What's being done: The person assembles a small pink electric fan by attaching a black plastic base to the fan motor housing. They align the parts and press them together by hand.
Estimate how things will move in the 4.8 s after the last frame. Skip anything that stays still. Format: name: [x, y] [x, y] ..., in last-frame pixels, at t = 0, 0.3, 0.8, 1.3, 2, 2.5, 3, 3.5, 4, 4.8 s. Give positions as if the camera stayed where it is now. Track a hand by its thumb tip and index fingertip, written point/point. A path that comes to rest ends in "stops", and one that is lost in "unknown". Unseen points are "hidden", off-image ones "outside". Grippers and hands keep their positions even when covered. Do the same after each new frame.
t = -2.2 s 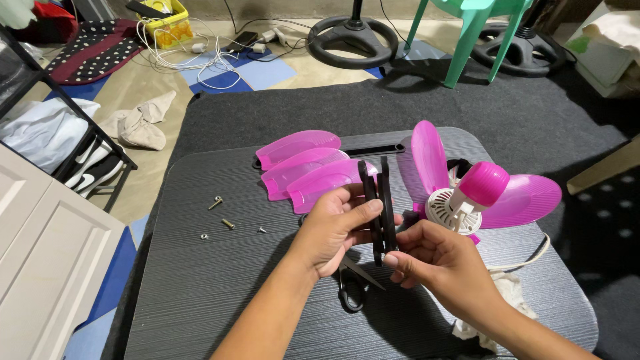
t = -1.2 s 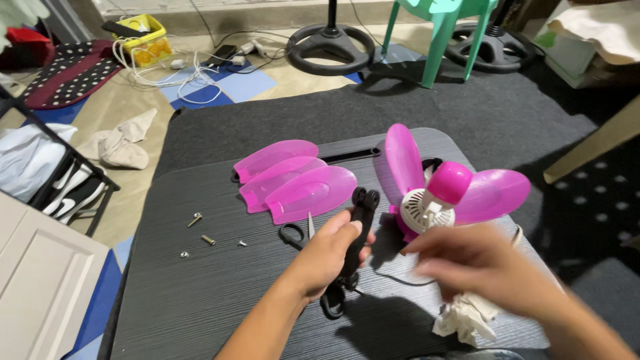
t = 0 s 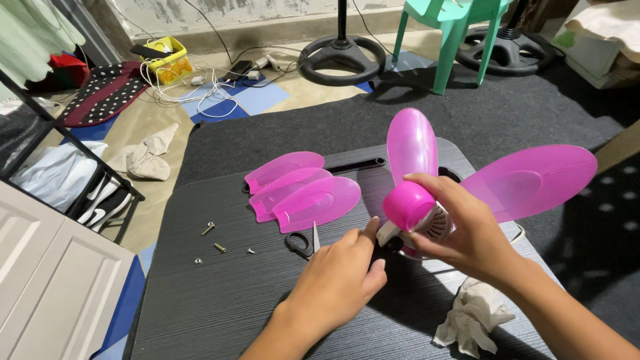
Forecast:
small pink and white electric fan: [422, 213] [423, 214] [429, 233] [424, 243] [424, 233] [431, 210] [431, 206] [427, 216] [406, 223] [398, 232]
black plastic two-piece fan bracket: [388, 245] [385, 238] [392, 252] [363, 266] [354, 246] [361, 220] [360, 220] [356, 236] [339, 254] [332, 267]
dark gray lap table: [335, 268] [335, 268] [335, 268] [335, 268] [347, 245] [366, 214] [356, 212] [350, 231] [340, 243] [340, 264]
left hand: [385, 264]/[370, 240] [381, 260]/[370, 222] [390, 272]/[370, 264] [352, 308]/[334, 248] [152, 335]/[152, 319] [176, 272]/[181, 264] [163, 283]/[175, 276] [153, 328]/[168, 315] [145, 357]/[158, 346] [319, 295]/[303, 235]
right hand: [406, 238]/[407, 176] [408, 238]/[406, 177] [412, 266]/[391, 205] [405, 269]/[385, 225] [393, 250]/[395, 214] [400, 224]/[403, 185] [398, 220]/[397, 179] [395, 235]/[388, 190] [376, 249]/[365, 206] [381, 261]/[356, 219]

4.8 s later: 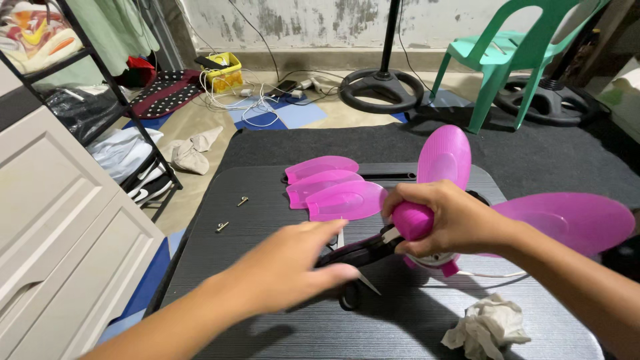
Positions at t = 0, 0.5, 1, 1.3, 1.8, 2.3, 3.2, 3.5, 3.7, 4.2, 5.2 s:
small pink and white electric fan: [422, 230] [401, 249] [408, 238] [411, 232] [410, 228] [410, 228] [404, 232] [395, 241] [390, 230] [388, 203] [429, 231]
black plastic two-piece fan bracket: [358, 254] [366, 250] [356, 252] [355, 252] [352, 252] [346, 268] [346, 276] [342, 280] [338, 270] [329, 254] [349, 252]
left hand: [345, 272]/[337, 224] [375, 263]/[363, 254] [366, 257]/[357, 255] [368, 259]/[364, 260] [370, 259]/[366, 255] [371, 259]/[369, 251] [371, 253]/[369, 259] [366, 252]/[367, 259] [358, 241]/[360, 256] [340, 217]/[349, 237] [375, 235]/[369, 233]
right hand: [403, 256]/[385, 215] [389, 251]/[363, 203] [388, 252]/[370, 193] [390, 251]/[371, 198] [387, 248]/[369, 194] [383, 250]/[364, 197] [387, 255]/[360, 195] [385, 256]/[361, 198] [381, 247]/[360, 183] [381, 267]/[373, 240] [372, 300]/[354, 264]

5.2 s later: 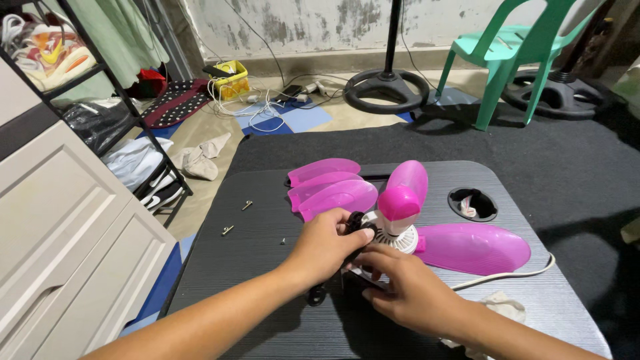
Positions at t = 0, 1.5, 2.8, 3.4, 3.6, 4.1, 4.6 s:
small pink and white electric fan: [398, 225] [400, 204] stops
black plastic two-piece fan bracket: [345, 250] [355, 268] [382, 235] [389, 250] [391, 253] stops
left hand: [369, 233]/[365, 231] [366, 223]/[375, 232] [389, 241]/[389, 239] [397, 271]/[398, 254] [398, 257]/[405, 254] [389, 255]/[394, 250] [390, 256]/[407, 254]
right hand: [368, 298]/[350, 262] [361, 291]/[366, 296] [413, 221]/[404, 199] [410, 230]/[404, 198] [408, 232]/[407, 197] [415, 234]/[417, 196] [413, 232]/[409, 204]

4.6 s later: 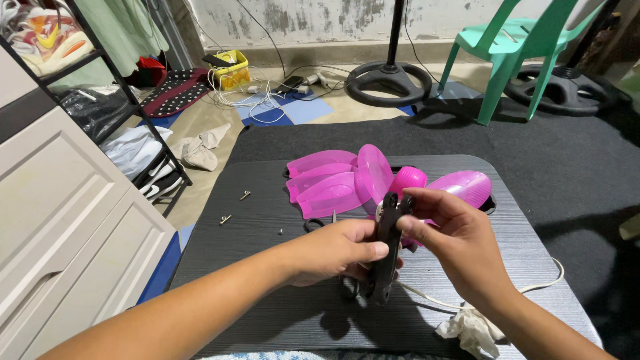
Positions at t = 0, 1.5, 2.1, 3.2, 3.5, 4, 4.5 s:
left hand: [386, 248]/[403, 247] [383, 242]/[379, 222] [378, 256]/[376, 241] [389, 244]/[392, 246] [384, 228]/[386, 247] [386, 231]/[382, 249] [384, 223]/[384, 245]
right hand: [409, 225]/[406, 197] [380, 263]/[378, 251] [391, 268]/[384, 260] [388, 258]/[379, 271] [381, 261]/[378, 275] [378, 260]/[382, 276] [376, 260]/[382, 278]

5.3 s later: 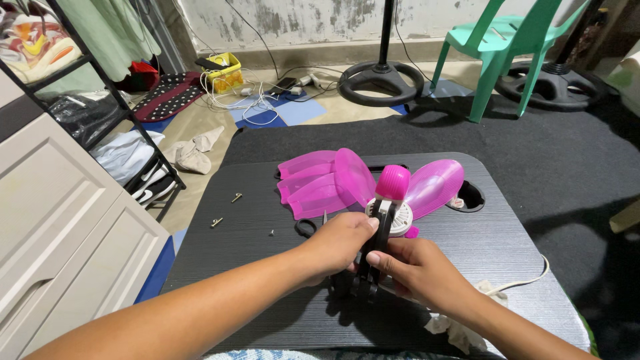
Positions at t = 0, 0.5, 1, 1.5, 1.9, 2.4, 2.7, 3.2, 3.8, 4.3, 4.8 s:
small pink and white electric fan: [392, 202] [392, 202] [393, 208] [397, 221] [396, 220] [401, 219] [404, 219] [421, 211] [419, 212] [415, 225] [411, 236]
black plastic two-piece fan bracket: [374, 246] [372, 249] [365, 211] [362, 209] [347, 228] [349, 220] [349, 215] [367, 197] [365, 205] [363, 216] [363, 226]
left hand: [374, 218]/[379, 241] [392, 238]/[377, 236] [370, 222]/[352, 219] [370, 221]/[363, 219] [328, 194]/[355, 233] [320, 229]/[343, 217] [323, 252]/[338, 210] [335, 250]/[343, 236] [335, 228]/[331, 214] [337, 255]/[333, 204] [340, 256]/[341, 232]
right hand: [370, 256]/[367, 270] [368, 259]/[366, 269] [397, 219]/[392, 168] [381, 230]/[360, 197] [384, 227]/[360, 197] [388, 226]/[371, 196] [391, 223]/[374, 193] [400, 209]/[395, 182] [402, 212]/[392, 187] [402, 222]/[390, 193] [398, 240]/[382, 202]

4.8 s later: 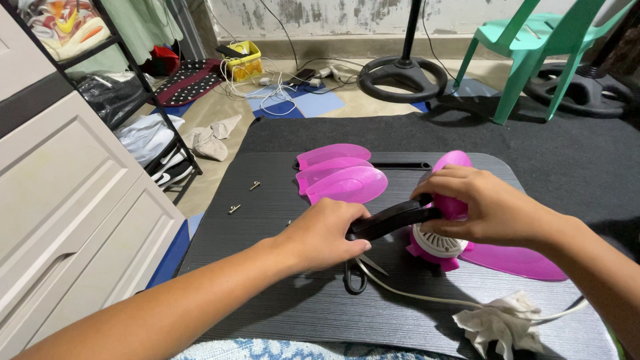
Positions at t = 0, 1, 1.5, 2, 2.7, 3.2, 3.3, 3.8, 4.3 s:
small pink and white electric fan: [442, 230] [437, 239] [437, 232] [430, 220] [418, 215] [412, 218] [410, 217] [415, 229] [422, 225]
black plastic two-piece fan bracket: [390, 218] [395, 232] [401, 227] [385, 208] [356, 231] [352, 230] [351, 230] [377, 213] [365, 218]
left hand: [365, 247]/[366, 223] [384, 258]/[379, 230] [401, 242]/[393, 221] [397, 222]/[390, 200] [381, 221]/[384, 208] [377, 225]/[375, 205] [378, 226]/[377, 206] [387, 229]/[372, 187] [324, 190]/[346, 212]
right hand: [426, 234]/[412, 195] [425, 246]/[400, 206] [418, 245]/[387, 179] [424, 216]/[415, 171] [400, 199]/[391, 159] [398, 208]/[387, 171] [396, 212]/[388, 175] [396, 228]/[375, 187] [410, 220]/[395, 189]

